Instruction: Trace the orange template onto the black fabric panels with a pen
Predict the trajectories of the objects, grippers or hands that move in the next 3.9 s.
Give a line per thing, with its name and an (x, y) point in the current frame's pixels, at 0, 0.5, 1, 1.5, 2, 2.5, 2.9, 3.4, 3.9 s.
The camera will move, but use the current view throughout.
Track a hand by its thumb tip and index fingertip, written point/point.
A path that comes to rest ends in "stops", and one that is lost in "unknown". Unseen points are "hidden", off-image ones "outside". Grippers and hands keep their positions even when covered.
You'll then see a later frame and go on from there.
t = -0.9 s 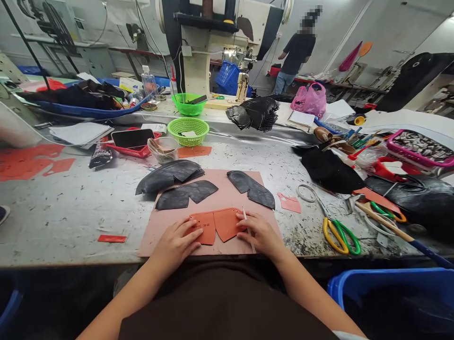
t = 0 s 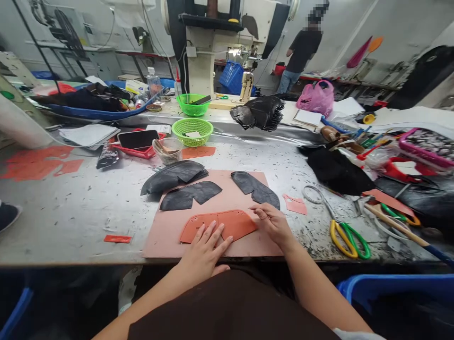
orange template: (218, 225) (218, 225) (218, 225) (218, 225) (220, 229) (258, 179) (230, 210) (215, 224) (210, 223)
white marking pen: (260, 212) (253, 201) (204, 216) (197, 222) (241, 218) (282, 190) (262, 202) (246, 229) (245, 231)
black fabric panel: (191, 194) (191, 194) (191, 194) (191, 194) (191, 194) (189, 190) (209, 228) hidden hidden
left hand: (229, 266)/(232, 237) (228, 262)/(231, 236) (229, 265)/(233, 236) (230, 267)/(233, 237) (215, 243)/(221, 228) (171, 203)/(177, 208) (198, 243)/(210, 237) (199, 239)/(201, 228) (218, 259)/(220, 235)
right hand: (256, 210)/(248, 211) (244, 201)/(243, 207) (200, 213)/(199, 219) (192, 218)/(191, 224) (236, 231)/(236, 219) (271, 185)/(275, 187) (249, 205)/(251, 202) (236, 236)/(235, 229) (236, 233)/(233, 231)

